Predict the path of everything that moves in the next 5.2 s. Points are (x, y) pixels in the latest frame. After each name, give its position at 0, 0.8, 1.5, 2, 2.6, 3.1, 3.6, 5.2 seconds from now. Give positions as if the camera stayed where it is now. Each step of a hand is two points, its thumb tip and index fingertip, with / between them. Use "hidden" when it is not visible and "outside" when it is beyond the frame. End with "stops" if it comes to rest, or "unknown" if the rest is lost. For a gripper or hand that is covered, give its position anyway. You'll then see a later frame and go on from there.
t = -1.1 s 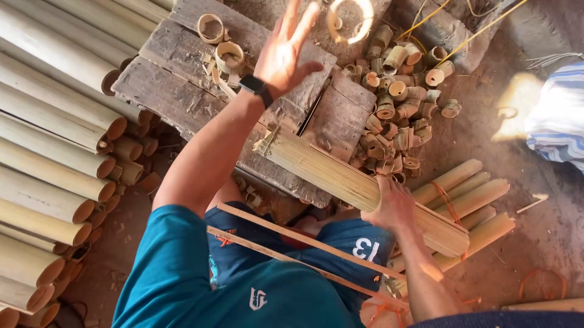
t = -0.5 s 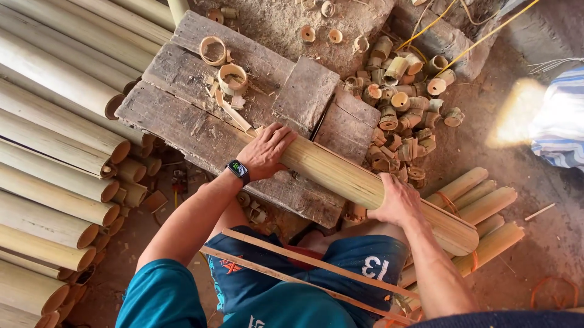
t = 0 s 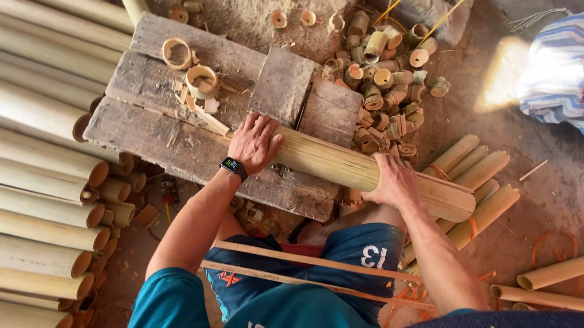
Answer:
long pale bamboo tube: (360, 171) (358, 169) (357, 162) (357, 166) (365, 160) (366, 216) (447, 216) hidden
short bamboo offcut: hidden hidden hidden hidden hidden (249, 213) (385, 121) hidden
thin bamboo strips: (310, 272) (310, 272) (310, 272) (310, 272) (310, 272) (310, 272) (310, 272) (279, 297)
left hand: (283, 138)/(277, 121) (281, 107)/(274, 115) (278, 131)/(273, 122) (280, 123)/(273, 118) (289, 97)/(278, 113) (254, 231)/(261, 191) (387, 132)/(353, 87) (152, 261)/(119, 248)
right hand: (365, 198)/(377, 156) (363, 189)/(383, 153) (359, 190)/(382, 152) (359, 192)/(380, 152) (361, 185)/(377, 150) (363, 253)/(361, 201) (442, 257)/(454, 224) (308, 297)/(302, 279)

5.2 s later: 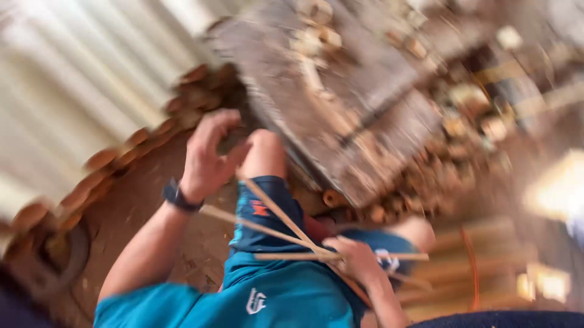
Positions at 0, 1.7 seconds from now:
thin bamboo strips: (306, 242) (320, 281)
left hand: (248, 143)/(236, 117) (269, 255)/(274, 250)
right hand: (325, 259)/(325, 243) outside

